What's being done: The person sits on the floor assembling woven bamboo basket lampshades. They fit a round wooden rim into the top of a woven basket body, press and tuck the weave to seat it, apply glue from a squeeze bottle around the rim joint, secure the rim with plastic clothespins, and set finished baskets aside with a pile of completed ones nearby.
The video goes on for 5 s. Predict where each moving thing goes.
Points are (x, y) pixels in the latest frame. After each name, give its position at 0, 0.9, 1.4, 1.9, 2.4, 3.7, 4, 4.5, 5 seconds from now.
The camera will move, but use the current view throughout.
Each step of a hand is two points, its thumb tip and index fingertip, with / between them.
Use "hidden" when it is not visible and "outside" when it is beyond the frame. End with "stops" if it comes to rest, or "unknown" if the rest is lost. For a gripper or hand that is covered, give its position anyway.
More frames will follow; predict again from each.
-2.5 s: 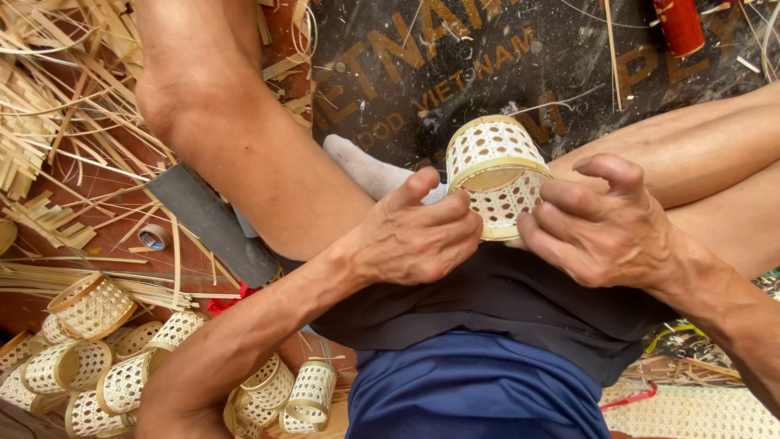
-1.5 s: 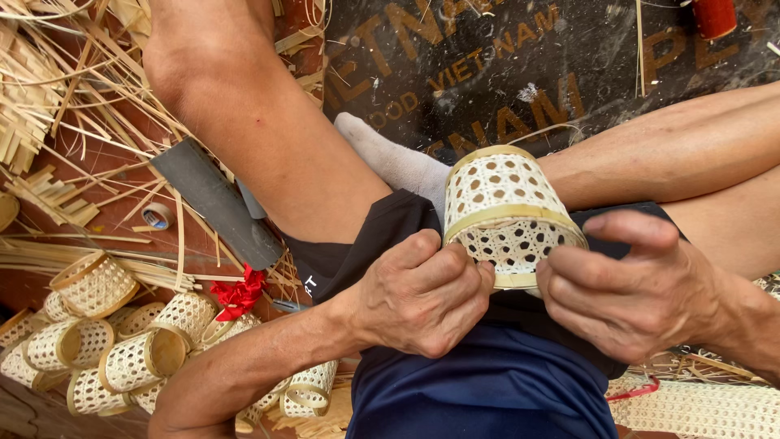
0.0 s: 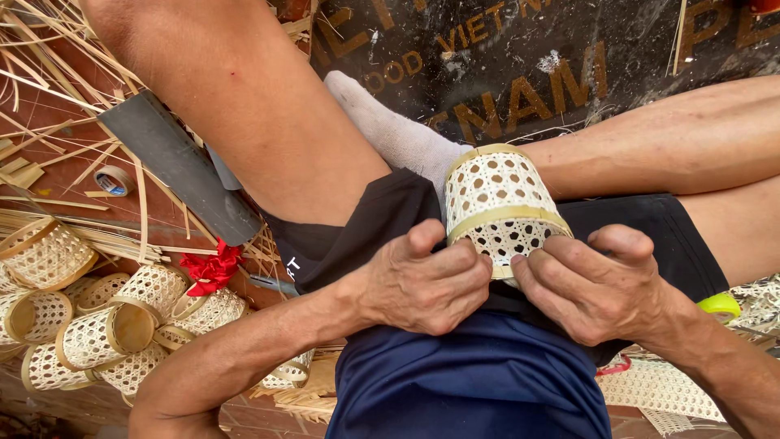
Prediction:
small woven bamboo basket: (503, 212) (316, 291) (304, 297) (316, 299) (355, 278) (422, 247) (423, 154) (438, 165) (439, 168)
left hand: (459, 299)/(471, 277) (307, 348)/(308, 332) (298, 360)/(296, 342) (315, 341)/(313, 335) (345, 331)/(348, 319) (387, 283)/(379, 275) (452, 224)/(442, 211) (429, 125)/(427, 76) (403, 158)/(417, 118)
right hand: (534, 288)/(517, 260) (354, 347)/(349, 332) (339, 348)/(331, 332) (359, 339)/(349, 327) (392, 337)/(385, 324) (484, 300)/(483, 272) (496, 151)/(511, 123) (482, 100)/(504, 119) (488, 109)/(503, 105)

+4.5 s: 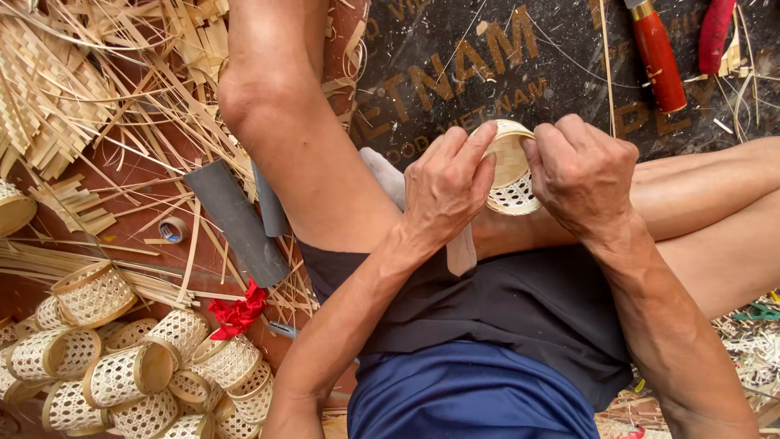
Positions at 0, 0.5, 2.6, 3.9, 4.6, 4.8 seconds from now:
small woven bamboo basket: (508, 168) (504, 176) (495, 214) stops
wide grey plastic pipe: (236, 224) (236, 224) (236, 224) (243, 204) (414, 228) (416, 236)
long thin bamboo strip: hidden hidden hidden (563, 90) (657, 247) (643, 297)
left hand: (489, 156)/(491, 123) (467, 181)/(476, 156) (207, 282)/(187, 269) (258, 195)/(191, 191) (351, 269)/(403, 157) (346, 258)/(416, 168)
right hand: (525, 140)/(542, 151) (529, 147)/(540, 144) (545, 154)/(543, 143) (685, 94)/(675, 107) outside outside

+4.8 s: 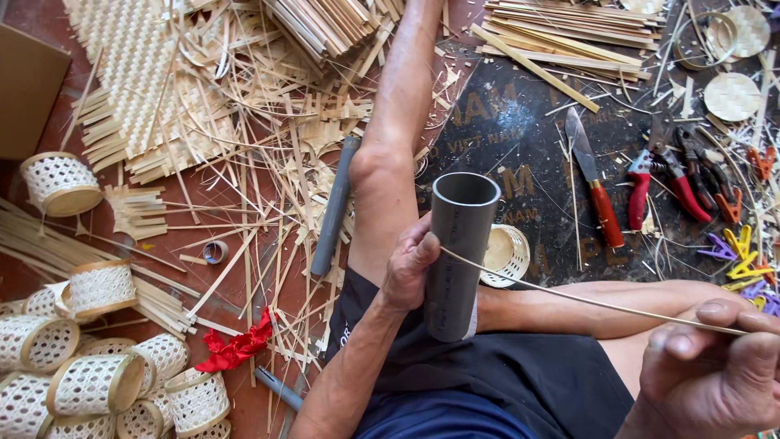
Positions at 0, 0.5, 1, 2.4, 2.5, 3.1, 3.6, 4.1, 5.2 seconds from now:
wide grey plastic pipe: (458, 256) (521, 294) (515, 273) (487, 280) (482, 285) (465, 366) (416, 319) (370, 299) (270, 262)
long thin bamboo strip: (597, 304) (548, 210) (523, 278) (513, 231) (508, 236) (472, 389) (431, 284) hidden (561, 258)
left hand: (428, 242)/(467, 214) (551, 290)/(546, 249) (503, 260)/(540, 242) (476, 223)/(523, 218) (471, 224)/(521, 232) (457, 318)/(496, 373) (407, 281)/(438, 267) (369, 278)/(374, 239) (566, 168)/(564, 175)
right hand: (762, 351)/(744, 336) (538, 173)/(536, 184) (585, 163)/(568, 146) (583, 237)/(564, 235) (567, 243)/(554, 236) (532, 425)/(485, 329) (450, 262)/(455, 211) (436, 212)/(437, 200) (651, 208)/(640, 198)

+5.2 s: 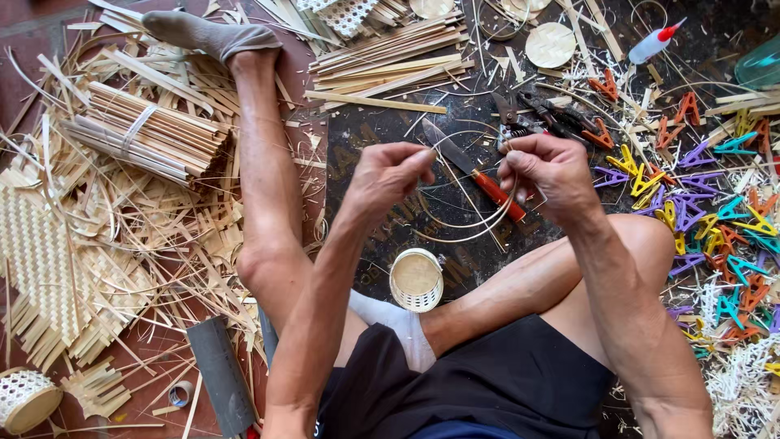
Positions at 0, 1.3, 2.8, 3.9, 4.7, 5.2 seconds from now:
small woven bamboo basket: (417, 279) (417, 279) (417, 279) (444, 284) (442, 274) (441, 263)
long thin bamboo strip: (467, 232) (460, 195) (543, 353) (468, 327) (477, 318) (497, 308)
red-handled pruning shears: (517, 128) (537, 143) (512, 180) stops
left hand: (425, 155)/(431, 161) (514, 96)/(518, 90) (407, 286)/(389, 266) (433, 259)/(430, 252) (424, 252)/(423, 248) (438, 225)/(434, 229)
right hand: (514, 153)/(503, 147) (523, 164)/(535, 138) (482, 262)/(474, 256) (442, 255)/(449, 249) (451, 256)/(458, 246) (462, 234)/(471, 236)

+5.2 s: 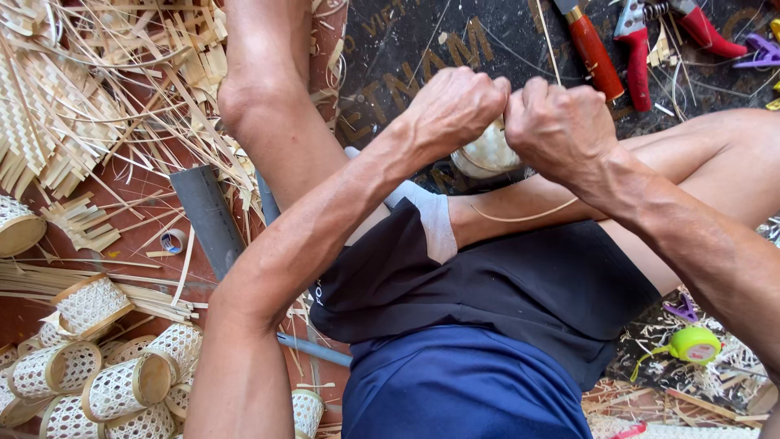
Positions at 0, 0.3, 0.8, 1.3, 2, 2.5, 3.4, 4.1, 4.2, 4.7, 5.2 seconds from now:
small woven bamboo basket: (487, 146) (492, 149) (495, 148) (478, 172) (490, 161) (500, 169) (492, 175) (474, 177) stops
long thin bamboo strip: (542, 213) (563, 211) (546, 207) (516, 221) (524, 256) (537, 284) (533, 252) (533, 251) (541, 250) (611, 146) (521, 144)
left hand: (493, 92)/(484, 98) (490, 104)/(484, 106) (487, 105)/(481, 107) (468, 136)/(464, 130) (516, 271)/(519, 247) (514, 144)/(524, 120) (498, 147)/(498, 138) (459, 154)/(457, 154) (457, 158)/(456, 158) (453, 184)/(455, 181) (450, 189)/(456, 184)
right hand: (525, 111)/(537, 115) (523, 119)/(547, 112) (515, 124)/(534, 119) (487, 161)/(499, 150) (567, 162)/(559, 163) (556, 175)/(557, 162) (536, 159)/(539, 147) (486, 146)/(492, 142) (486, 144)/(491, 139) (459, 173)/(460, 164) (453, 175)/(456, 168)

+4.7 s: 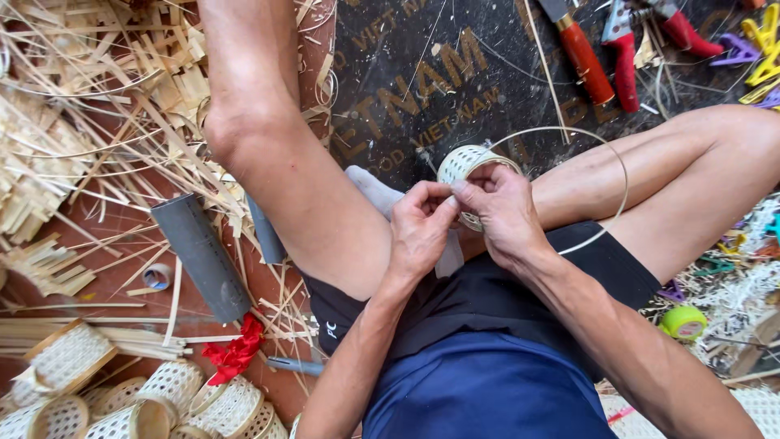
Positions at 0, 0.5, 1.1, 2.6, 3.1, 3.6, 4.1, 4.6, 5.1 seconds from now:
long thin bamboo strip: (609, 146) (521, 148) (526, 155) (565, 199) (632, 197) (613, 264) (609, 121) (603, 114) (595, 103)
left hand: (456, 193)/(457, 188) (453, 197)/(457, 191) (452, 191)/(453, 185) (466, 183)/(456, 174) (461, 178)/(456, 176) (463, 178)/(459, 176) (450, 187)/(446, 183) (457, 206)/(454, 200) (457, 202)/(452, 196)
right hand: (461, 181)/(461, 171) (456, 183)/(457, 176) (469, 198)/(466, 174) (463, 157)/(481, 158) (487, 149)/(495, 141) (473, 165)/(480, 161) (472, 151)/(475, 144) (459, 197)/(460, 198) (472, 195)/(464, 183)

